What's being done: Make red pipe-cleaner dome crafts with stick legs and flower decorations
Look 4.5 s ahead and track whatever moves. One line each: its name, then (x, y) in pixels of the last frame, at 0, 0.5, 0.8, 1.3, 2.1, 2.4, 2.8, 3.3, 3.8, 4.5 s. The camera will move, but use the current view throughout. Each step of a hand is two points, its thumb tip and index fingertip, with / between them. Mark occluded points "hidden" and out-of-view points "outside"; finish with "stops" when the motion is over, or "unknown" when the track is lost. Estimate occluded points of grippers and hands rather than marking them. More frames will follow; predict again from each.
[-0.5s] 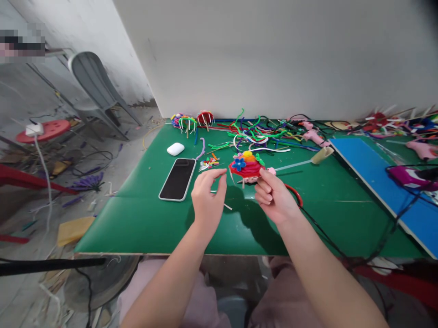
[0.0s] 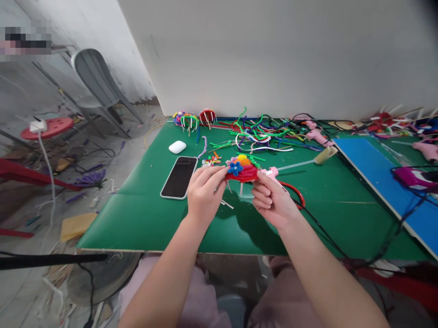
red pipe-cleaner dome with flowers: (242, 169) (228, 167) (224, 164) (223, 165) (223, 165) (232, 172) (234, 174) stops
pink hot glue gun: (269, 173) (269, 173) (268, 178) (272, 169) (294, 183) (277, 205) (273, 207) (273, 207) (272, 206) (283, 201)
left hand: (224, 178)/(230, 170) (213, 174)/(214, 173) (208, 170)/(207, 171) (208, 170)/(207, 170) (209, 171)/(207, 172) (218, 177)/(215, 181) (219, 180)/(214, 182) stops
right hand: (257, 173)/(265, 186) (259, 178)/(253, 188) (275, 179)/(281, 184) (271, 176)/(275, 176) (271, 188)/(272, 185) (273, 195)/(271, 194) (273, 195)/(270, 198) (273, 194)/(272, 201) (271, 193)/(272, 203) (278, 189)/(279, 191)

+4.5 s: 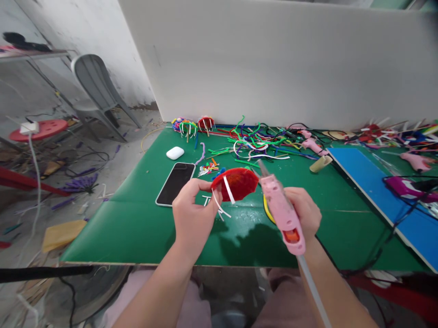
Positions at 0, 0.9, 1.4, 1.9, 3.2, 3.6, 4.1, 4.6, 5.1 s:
red pipe-cleaner dome with flowers: (235, 183) (204, 167) (202, 167) (193, 164) (182, 160) (183, 160) (201, 166) (223, 175) (229, 177)
pink hot glue gun: (282, 210) (270, 185) (267, 182) (270, 184) stops
short white stick: hidden (207, 206) (207, 206) (207, 206) hidden (200, 206) (234, 202) (257, 199) (270, 210)
left hand: (218, 189)/(214, 191) (194, 173)/(189, 178) (192, 172)/(186, 177) (182, 170)/(177, 176) (168, 166)/(165, 175) (169, 166)/(166, 174) (185, 174)/(181, 178) (207, 185)/(204, 189) (212, 187)/(211, 189)
right hand: (277, 198)/(277, 200) (273, 194)/(276, 184) (261, 193)/(263, 184) (225, 211)/(222, 207) (207, 210)/(210, 213) (207, 202)/(207, 205) (233, 192)/(233, 195) (261, 197)/(258, 196) (268, 201)/(268, 200)

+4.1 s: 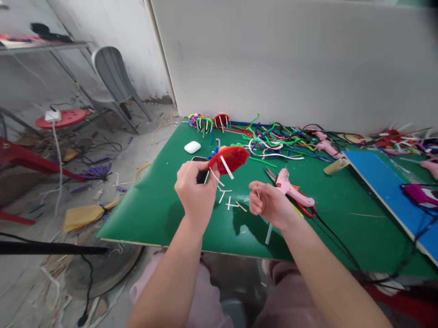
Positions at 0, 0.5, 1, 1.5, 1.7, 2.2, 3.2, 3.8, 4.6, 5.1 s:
red pipe-cleaner dome with flowers: (229, 159) (249, 169) (253, 172) (255, 173) (259, 175) (262, 177) (263, 179) (266, 182) stops
short white stick: (259, 195) (286, 193) (300, 204) (293, 206) (298, 203) (298, 196) (303, 199) (302, 205) stops
left hand: (213, 166)/(210, 169) (232, 178)/(232, 181) (236, 180)/(237, 182) (238, 181)/(239, 183) (242, 184)/(244, 186) (246, 186)/(248, 190) (248, 185)/(247, 192) (252, 188)/(248, 193) stops
right hand: (255, 186)/(254, 189) (285, 192)/(283, 191) (293, 196)/(293, 195) (287, 198)/(284, 196) (289, 195)/(288, 198) (294, 193)/(293, 198) (289, 202)/(287, 193) (291, 200)/(289, 206) stops

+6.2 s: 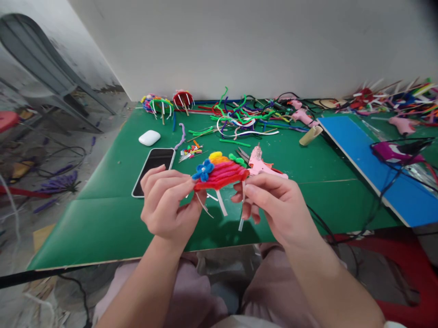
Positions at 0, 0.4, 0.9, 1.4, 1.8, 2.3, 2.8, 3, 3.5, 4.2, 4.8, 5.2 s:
red pipe-cleaner dome with flowers: (220, 172) (219, 172) (221, 172) (221, 172) (221, 172) (221, 172) (220, 172) (220, 171) (216, 171) (203, 175) (215, 185) (223, 184)
short white stick: (244, 193) (243, 193) (244, 194) (245, 195) (245, 195) (245, 195) (244, 195) (242, 192) (239, 193) (228, 201) (237, 216) (242, 218)
left hand: (203, 183)/(195, 191) (202, 182)/(196, 191) (203, 183)/(196, 191) (205, 183)/(196, 190) (206, 183)/(197, 191) (206, 184)/(198, 190) (202, 182)/(196, 191) (200, 182)/(195, 191) (198, 181)/(193, 185) (178, 183)/(174, 190) (189, 186)/(186, 193) (195, 185)/(195, 190)
right hand: (243, 186)/(238, 191) (243, 187)/(241, 189) (242, 187)/(242, 190) (245, 186)/(244, 190) (245, 185)/(244, 190) (244, 186)/(242, 189) (242, 186)/(240, 189) (244, 185)/(240, 190) (251, 177)/(235, 194) (249, 186)/(212, 214) (251, 178)/(251, 205) (253, 181)/(261, 199)

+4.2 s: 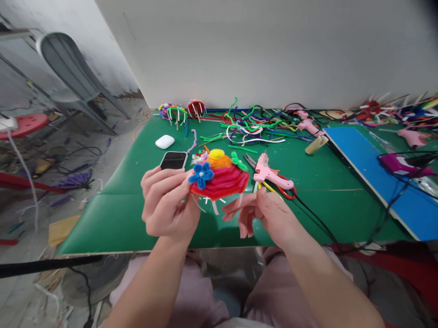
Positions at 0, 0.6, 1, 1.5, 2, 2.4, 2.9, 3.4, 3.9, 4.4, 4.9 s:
red pipe-cleaner dome with flowers: (219, 176) (230, 185) (235, 184) (250, 166) (246, 166) (244, 168) (245, 169) (250, 165) stops
short white stick: (240, 200) (248, 213) (252, 215) (256, 191) (256, 190) (256, 189) (255, 189) (254, 189) (255, 187) stops
left hand: (198, 182)/(196, 187) (207, 184)/(205, 190) (211, 185)/(212, 188) (209, 185)/(204, 168) (256, 195)/(252, 191) (251, 191)/(249, 198) (252, 193)/(250, 195) (256, 195)/(254, 194) (257, 194)/(255, 197) (255, 193)/(252, 197) (247, 194)/(245, 199)
right hand: (259, 187)/(225, 211) (260, 181)/(260, 204) (262, 183)/(269, 199) (273, 170)/(278, 184) (269, 169)/(273, 184) (266, 170)/(271, 185) (267, 171)/(272, 185) (272, 168)/(277, 183) (273, 166)/(277, 179) stops

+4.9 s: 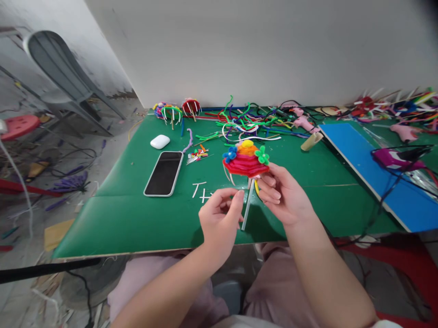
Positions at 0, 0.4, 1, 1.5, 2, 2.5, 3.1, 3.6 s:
red pipe-cleaner dome with flowers: (246, 160) (242, 163) (238, 167) stops
left hand: (241, 192)/(240, 197) (238, 189)/(238, 186) (241, 189)/(237, 190) stops
right hand: (268, 164)/(272, 175) (263, 166)/(268, 179) (257, 167)/(263, 180) stops

